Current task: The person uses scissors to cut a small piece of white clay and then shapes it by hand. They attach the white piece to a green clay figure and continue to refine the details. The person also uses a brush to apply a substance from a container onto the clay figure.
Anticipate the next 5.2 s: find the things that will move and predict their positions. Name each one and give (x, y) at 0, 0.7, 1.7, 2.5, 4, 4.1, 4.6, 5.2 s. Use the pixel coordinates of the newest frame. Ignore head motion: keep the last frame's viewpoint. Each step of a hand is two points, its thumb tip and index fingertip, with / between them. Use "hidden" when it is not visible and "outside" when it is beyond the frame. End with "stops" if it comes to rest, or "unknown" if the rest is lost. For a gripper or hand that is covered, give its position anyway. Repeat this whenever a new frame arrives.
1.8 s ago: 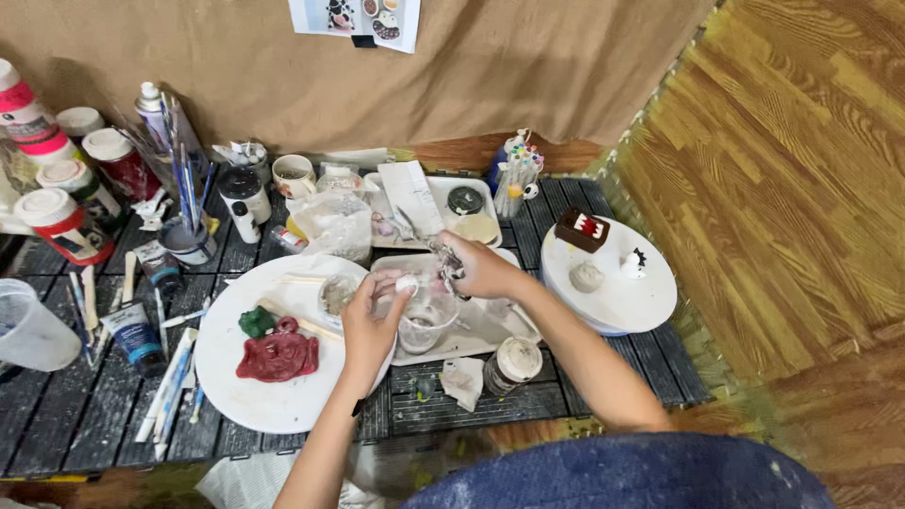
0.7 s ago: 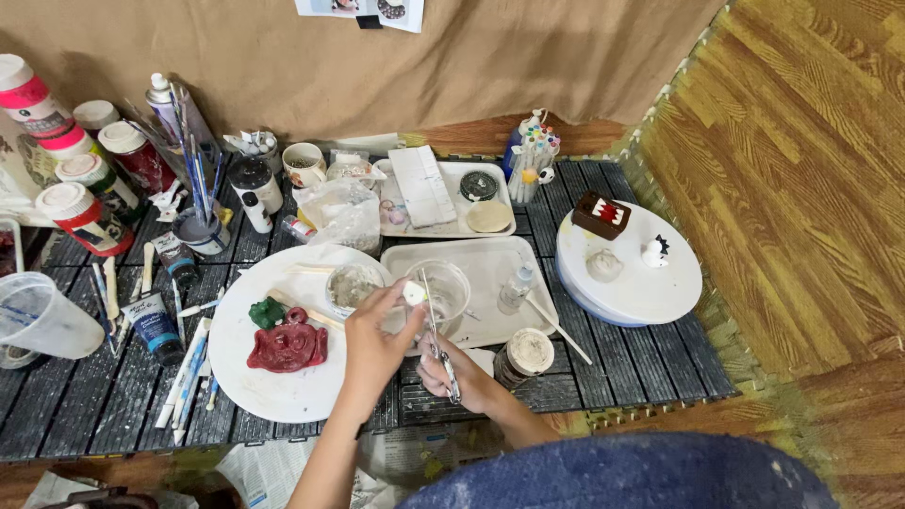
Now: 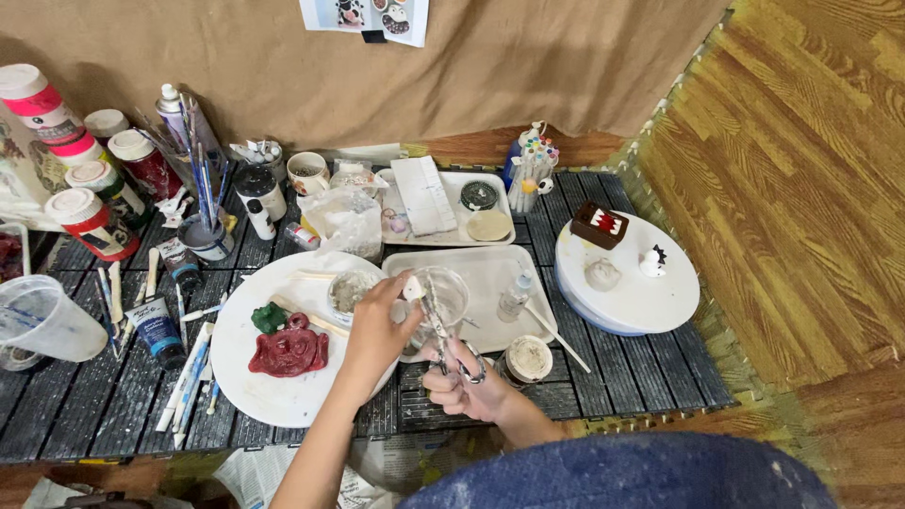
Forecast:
small white clay piece: (414, 288) (431, 297) (431, 294) (434, 292) (423, 293) (424, 293) (409, 296) (423, 302)
left hand: (418, 309)/(412, 273) (429, 317)/(428, 281) (429, 310)/(430, 287) (431, 306)/(430, 285) (420, 295)/(408, 292) (420, 299)/(408, 292) (413, 302)/(402, 305) (427, 308)/(414, 309)
right hand: (453, 337)/(431, 365) (454, 341)/(428, 362) (439, 332)/(441, 361) (439, 318)/(442, 350) (429, 347)/(433, 360) (432, 341)/(439, 361) (419, 349)/(424, 362) (433, 373)/(436, 371)

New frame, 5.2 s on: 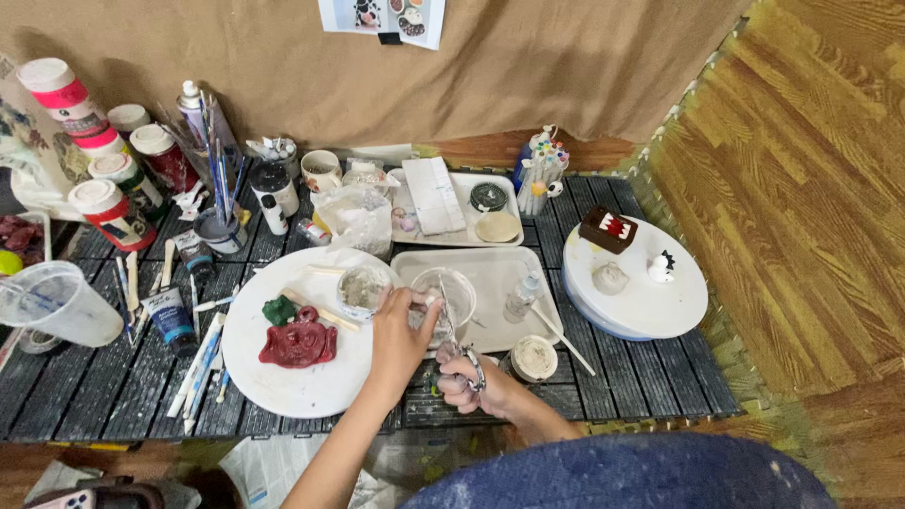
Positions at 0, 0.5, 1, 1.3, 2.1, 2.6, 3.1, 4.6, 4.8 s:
left hand: (439, 303)/(425, 304) (427, 298)/(423, 286) (436, 307)/(430, 282) (437, 304)/(430, 287) stops
right hand: (442, 367)/(445, 366) (455, 340)/(443, 362) (435, 356)/(443, 361) (443, 366)/(444, 360) (436, 353)/(437, 365) (444, 340)/(440, 366) (457, 328)/(447, 361) (435, 345)/(441, 360) (429, 344)/(429, 360)

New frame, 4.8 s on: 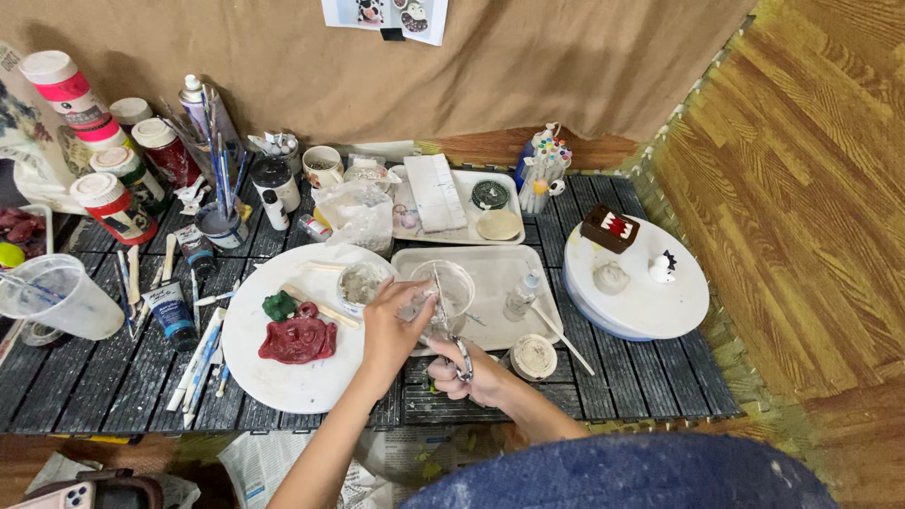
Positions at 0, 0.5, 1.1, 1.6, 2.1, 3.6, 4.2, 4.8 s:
metal scissors: (450, 332) (543, 284) (479, 245) (528, 216) (508, 224) (479, 247) (503, 238) (470, 250)
small white clay piece: (431, 290) (400, 280) (407, 287) (372, 289) (381, 301) (378, 304) (380, 323) (375, 324)
left hand: (431, 300)/(428, 285) (403, 293)/(398, 272) (408, 306)/(404, 286) (375, 306)/(368, 283) (386, 317)/(378, 299) (384, 320)/(376, 305) (392, 332)/(376, 321) (421, 274)/(417, 260)
right hand: (432, 339)/(431, 355) (530, 300)/(532, 278) (494, 260)/(481, 239) (508, 233)/(519, 210) (503, 234)/(499, 214) (500, 258)/(484, 235) (509, 246)/(497, 227) (465, 264)/(474, 242)

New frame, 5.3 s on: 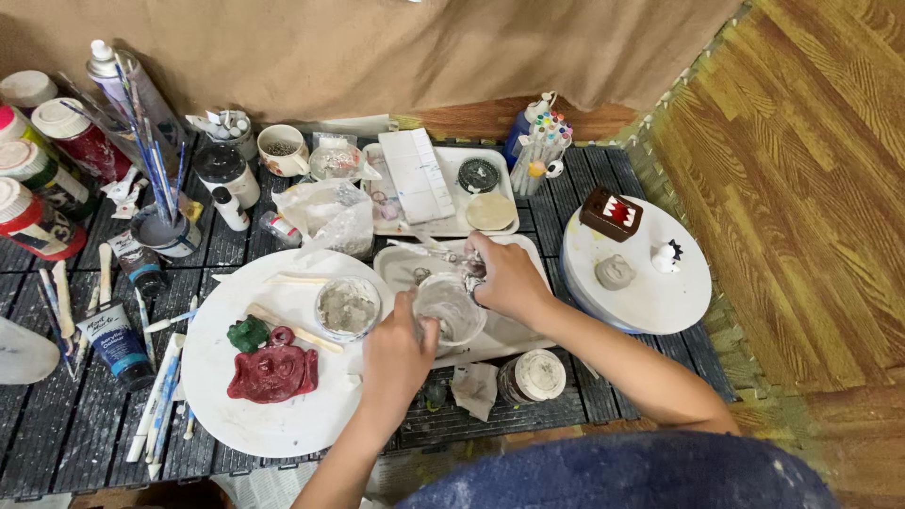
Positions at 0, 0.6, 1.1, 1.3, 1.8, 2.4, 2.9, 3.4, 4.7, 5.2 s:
metal scissors: (452, 257) (451, 270) (473, 254) (477, 256) (459, 273) (524, 332) (469, 387) (467, 365) stops
small white clay piece: (353, 379) (353, 379) (353, 379) (353, 379) (353, 379) (365, 368) (451, 348) (460, 334) stops
left hand: (428, 317)/(413, 293) (438, 323)/(412, 292) (439, 316)/(421, 301) (445, 318)/(423, 303) (446, 325)/(418, 308) (367, 379)/(358, 354) (446, 356)/(440, 336) (450, 340)/(447, 328) (452, 330)/(447, 317) (454, 333)/(448, 323)
right hand: (475, 279)/(472, 254) (472, 280)/(468, 256) (484, 278)/(488, 252) (479, 288)/(492, 258) (474, 279)/(482, 253) (538, 348)/(499, 361) (464, 416)/(452, 413) (464, 381)/(460, 399) (483, 367)/(455, 394) (469, 364)/(452, 391)

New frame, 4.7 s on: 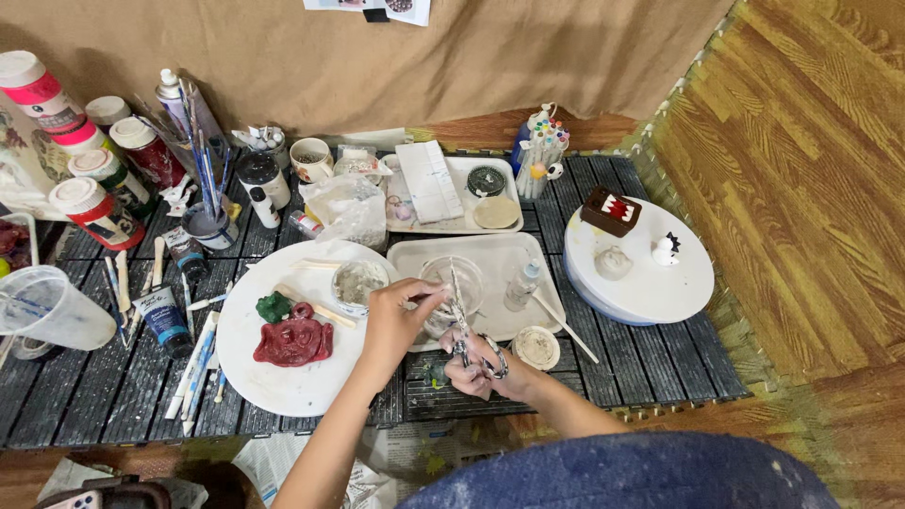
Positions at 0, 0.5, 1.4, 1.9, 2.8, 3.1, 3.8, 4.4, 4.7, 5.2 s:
metal scissors: (464, 328) (463, 332) (514, 226) (489, 249) (438, 244) stops
flat dark red clay: (294, 339) (294, 339) (294, 339) (284, 339) (235, 391) (251, 372) (242, 367) stops
green clay lump: (274, 307) (274, 307) (274, 307) (274, 307) (257, 323) (280, 328) (314, 359) (312, 363) (314, 351) (295, 357)
left hand: (443, 297)/(439, 286) (445, 299)/(440, 290) (273, 360)/(260, 343) (282, 352)/(245, 342) (220, 375)/(203, 362) (235, 354)/(215, 341) (315, 373)/(299, 345) (323, 364)/(305, 354) (321, 371)/(302, 355) (333, 359)/(330, 349)
right hand: (469, 325)/(447, 354) (460, 328)/(446, 354) (517, 246)/(509, 207) (480, 263)/(486, 256) (263, 330)/(231, 297) (272, 348)/(268, 325) (340, 352)/(332, 347) (351, 341)/(344, 337) (365, 334)/(359, 324) (353, 347)/(345, 337)

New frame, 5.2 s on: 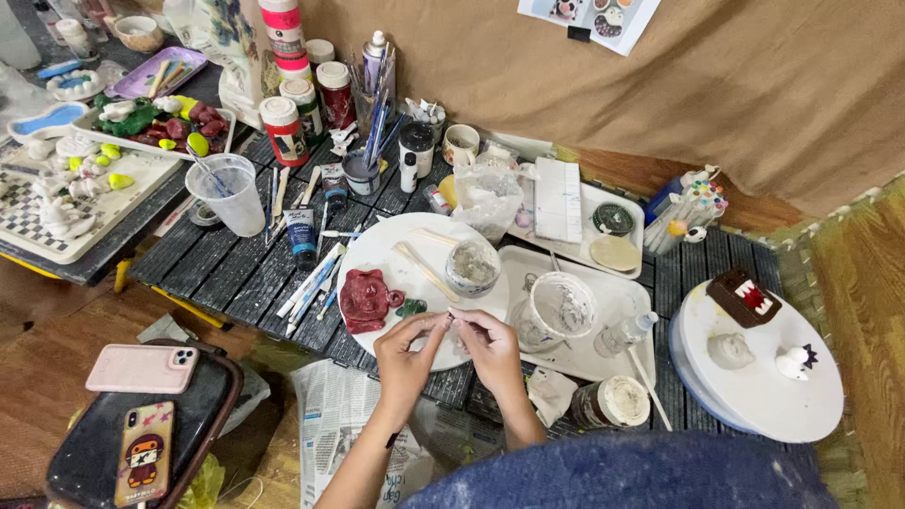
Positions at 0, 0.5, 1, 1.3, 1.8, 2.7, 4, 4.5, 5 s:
small white clay piece: hidden hidden hidden hidden (462, 330) (454, 355) (447, 344) (462, 346) hidden
left hand: (444, 327)/(444, 317) (438, 325)/(441, 316) (439, 331)/(441, 323) (457, 338)/(453, 323) (456, 334)/(459, 321) (444, 340)/(450, 336) (444, 343)/(447, 335) (459, 350)/(453, 333) (458, 358)/(454, 345)
right hand: (456, 324)/(452, 312) (456, 330)/(453, 321) (462, 333)/(458, 330) (466, 332)/(463, 327) (468, 330)/(462, 327) (473, 366)/(472, 351) (474, 359)/(471, 355) (469, 352)/(467, 338) (575, 359)/(580, 364)

